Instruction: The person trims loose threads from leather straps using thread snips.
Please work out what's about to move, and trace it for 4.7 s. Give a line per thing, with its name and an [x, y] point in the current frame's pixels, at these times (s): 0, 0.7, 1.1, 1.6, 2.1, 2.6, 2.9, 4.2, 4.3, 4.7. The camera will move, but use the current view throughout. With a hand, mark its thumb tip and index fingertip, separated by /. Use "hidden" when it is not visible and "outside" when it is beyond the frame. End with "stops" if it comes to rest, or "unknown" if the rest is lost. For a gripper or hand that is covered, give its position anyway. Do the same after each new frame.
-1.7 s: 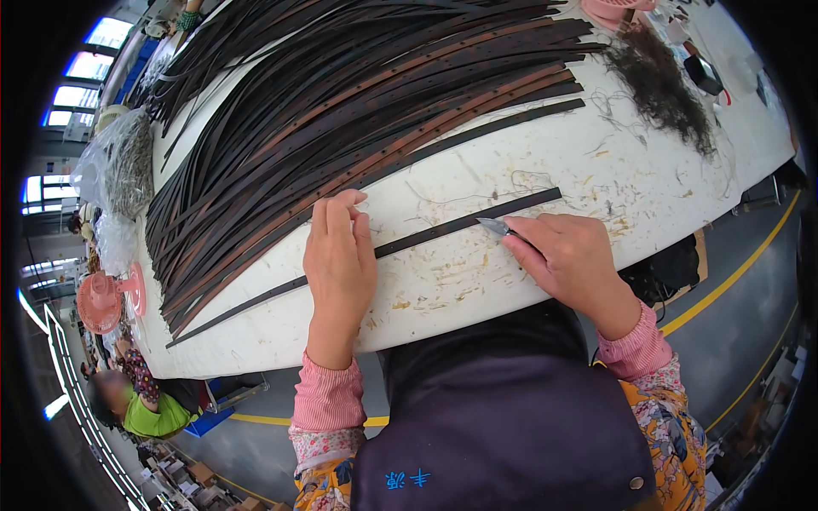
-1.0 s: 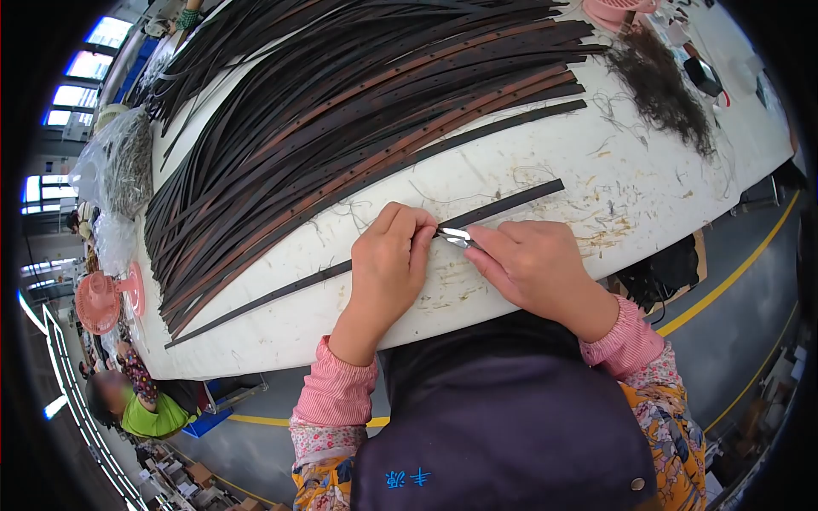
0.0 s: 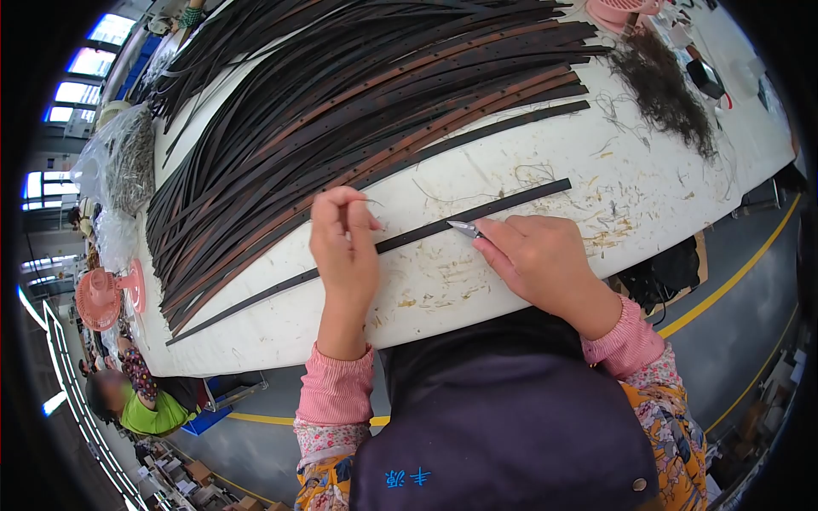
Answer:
metal thread snips: [472, 231] [511, 217] [481, 232] [469, 233] [467, 233] [470, 226] [502, 204] [468, 246] [470, 246] [463, 252]
dark leather strap: [391, 243] [405, 238] [408, 237] [407, 237] [407, 237] [406, 238] [402, 229] [416, 247] stops
left hand: [381, 211]/[379, 204] [442, 213]/[439, 207] [427, 222]/[440, 186] [431, 232]/[444, 195] [435, 235]/[448, 204] [428, 234]/[438, 202] [395, 242]/[399, 213] [440, 247]/[441, 231] [440, 245]/[440, 232] [429, 234]/[425, 233]
right hand: [482, 248]/[491, 236] [521, 231]/[526, 216] [493, 245]/[502, 235] [480, 246]/[489, 236] [479, 246]/[487, 235] [479, 244]/[489, 232] [507, 219]/[514, 203] [477, 262]/[484, 245] [479, 262]/[486, 245] [474, 268]/[482, 251]

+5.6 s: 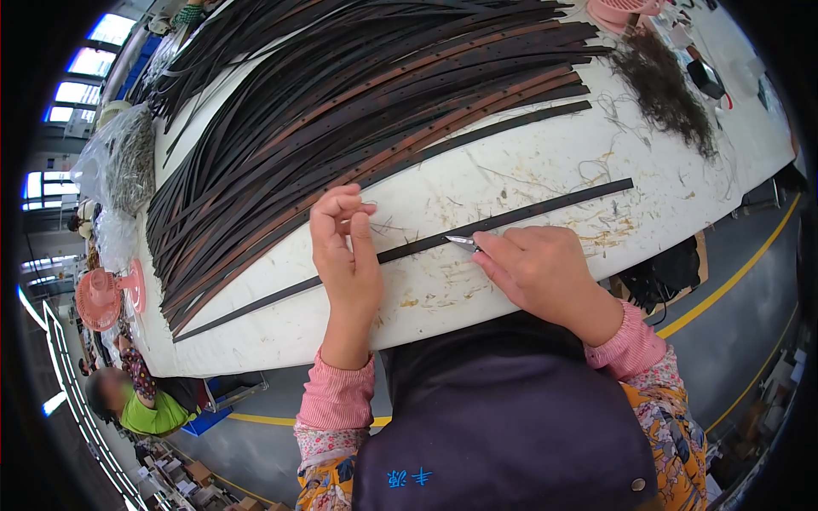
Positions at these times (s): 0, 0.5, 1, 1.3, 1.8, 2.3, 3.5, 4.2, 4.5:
metal thread snips: [469, 243] [485, 232] [485, 232] [484, 232] [446, 249] [437, 248] [446, 242] [439, 236] [439, 240]
dark leather strap: [419, 245] [419, 238] [417, 240] [416, 240] [415, 241] [415, 239] [424, 228] stops
left hand: [370, 213]/[371, 206] [421, 243]/[419, 235] [390, 245]/[393, 215] [420, 245]/[421, 234] [408, 232]/[403, 234] [408, 232]/[404, 234] [407, 231]/[403, 229] stops
right hand: [484, 261]/[490, 247] [497, 247]/[502, 232] [497, 247]/[503, 232] [496, 247]/[504, 232] [457, 265]/[473, 258] [450, 264]/[463, 254] [458, 257]/[472, 246] [450, 253]/[467, 247] [450, 255]/[469, 247]

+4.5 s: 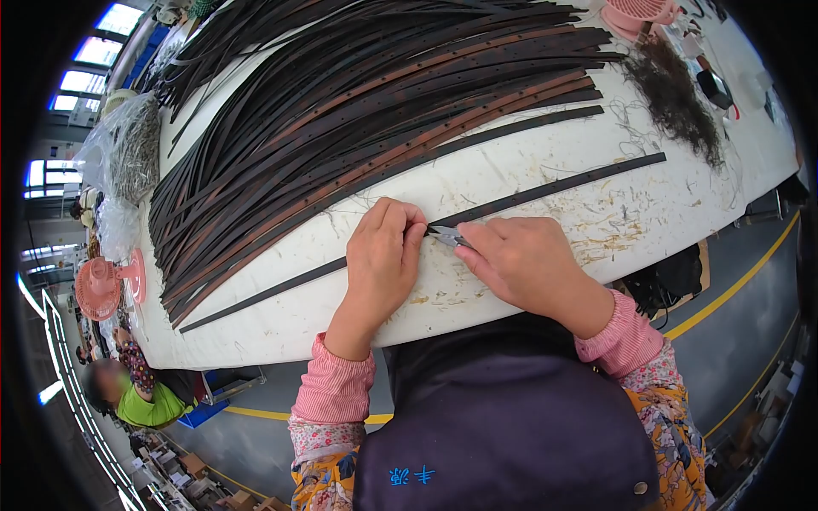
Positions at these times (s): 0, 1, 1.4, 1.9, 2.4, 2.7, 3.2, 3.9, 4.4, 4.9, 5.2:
metal thread snips: [452, 238] [485, 227] [468, 237] [449, 237] [448, 238] [463, 228] [497, 220] [599, 175] [592, 179] [628, 80] [542, 94]
dark leather strap: [436, 226] [439, 226] [443, 225] [444, 223] [444, 224] [443, 225] [444, 227] [429, 205] [420, 209] [362, 124] hidden
left hand: [419, 224]/[417, 223] [352, 231]/[353, 214] [417, 239]/[417, 234] [413, 230]/[412, 229] [411, 233]/[411, 222] [417, 235]/[417, 227] [393, 246]/[388, 230] [309, 259]/[307, 254] [283, 276]/[281, 272] [188, 272]/[189, 270] [214, 213]/[209, 201]
right hand: [463, 253]/[482, 246] [495, 239]/[503, 229] [481, 252]/[485, 236] [460, 254]/[479, 248] [459, 253]/[475, 247] [472, 244]/[482, 230] [502, 241]/[499, 203] [615, 174]/[602, 159] [609, 173]/[585, 148] [637, 94]/[623, 69] [563, 97]/[538, 72]

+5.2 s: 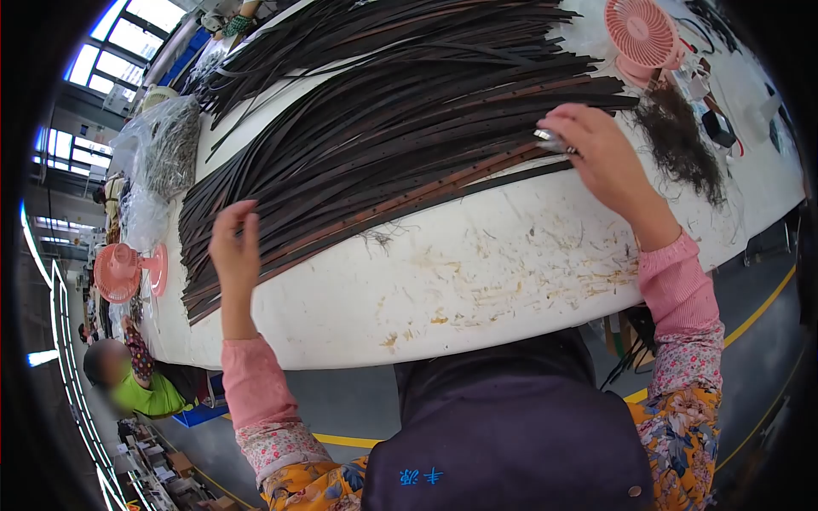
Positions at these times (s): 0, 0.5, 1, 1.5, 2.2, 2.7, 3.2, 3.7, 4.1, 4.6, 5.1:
metal thread snips: [557, 143] [529, 205] [565, 235] [572, 263] [570, 255] [585, 242] [542, 279] stops
dark leather strap: [406, 210] [402, 228] [413, 264] [421, 277] [423, 276] [452, 272] [455, 273] stops
left hand: [256, 220]/[252, 208] [407, 238]/[406, 218] [376, 272]/[371, 258] [524, 276]/[522, 253] [476, 263]/[479, 244] [502, 272]/[501, 267] [502, 268]/[501, 261] [501, 269]/[502, 262] [492, 267]/[490, 260] [502, 269]/[506, 260] [506, 266]/[504, 261]
right hand: [576, 146]/[555, 124] [547, 195]/[531, 188] [578, 238]/[557, 221] [566, 270]/[545, 242] [575, 262]/[551, 240] [587, 258]/[589, 228] [546, 297]/[553, 273] [541, 293]/[545, 274] [541, 291]/[549, 280] stops

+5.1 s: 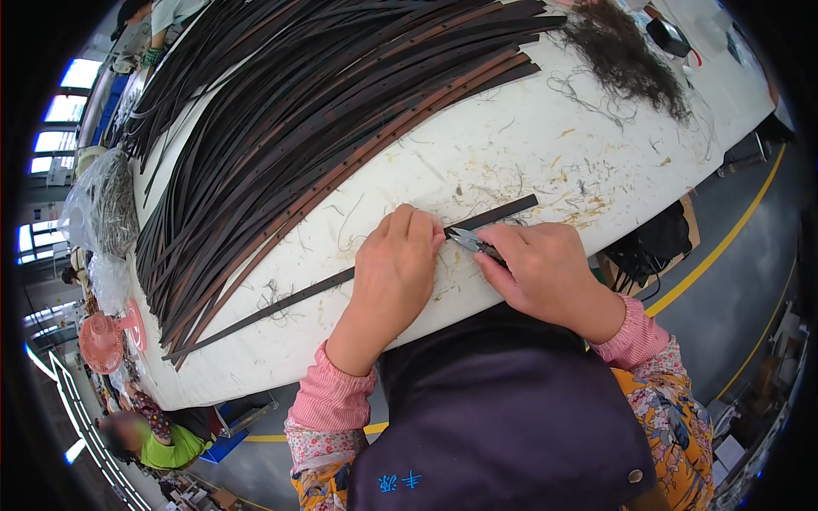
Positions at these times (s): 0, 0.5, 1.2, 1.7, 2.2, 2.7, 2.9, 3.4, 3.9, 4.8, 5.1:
metal thread snips: [476, 244] [475, 241] [478, 238] [476, 237] [477, 238] [480, 234] [471, 240] [438, 246] [438, 247] [438, 244] [427, 246]
left hand: [438, 237]/[434, 233] [438, 238]/[434, 235] [424, 242]/[426, 229] [436, 236]/[431, 232] [419, 242]/[414, 238] [398, 250]/[403, 217] [411, 246]/[417, 226] [409, 240]/[405, 237] [407, 241]/[403, 236] [390, 241]/[402, 221] [386, 234]/[385, 231]
right hand: [481, 258]/[496, 242] [483, 256]/[497, 246] [488, 252]/[495, 235] [487, 255]/[496, 240] [488, 253]/[501, 244] [488, 250]/[502, 241] [480, 254]/[495, 244] [454, 265]/[456, 244] [455, 261]/[455, 244] [452, 258]/[464, 245] [437, 261]/[456, 254]

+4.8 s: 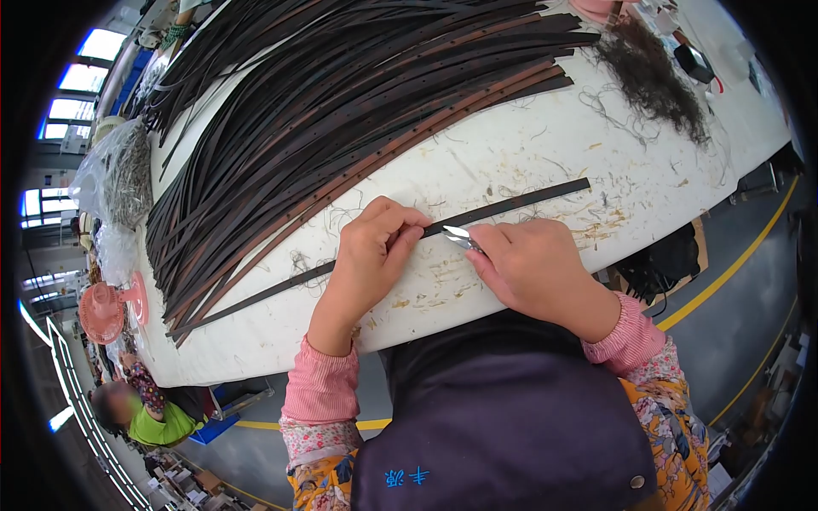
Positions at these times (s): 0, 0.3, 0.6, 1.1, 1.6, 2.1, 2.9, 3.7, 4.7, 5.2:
metal thread snips: [465, 240] [454, 241] [450, 241] [452, 238] [465, 240] [459, 240] [482, 223] [435, 237] [446, 231] [475, 220]
left hand: [417, 234]/[431, 215] [414, 226]/[413, 223] [413, 227]/[412, 225] [411, 231]/[413, 221] [413, 220]/[412, 210] [427, 227]/[426, 220] [321, 217]/[317, 214] [403, 233]/[405, 224] [330, 222]/[329, 216] [419, 238]/[419, 214]
right hand: [477, 255]/[490, 244] [463, 257]/[481, 252] [460, 256]/[471, 243] [463, 253]/[470, 238] [476, 256]/[487, 243] [470, 257]/[477, 241] [487, 237]/[506, 232] [447, 254]/[456, 239] [457, 246]/[466, 234] [483, 236]/[498, 228]

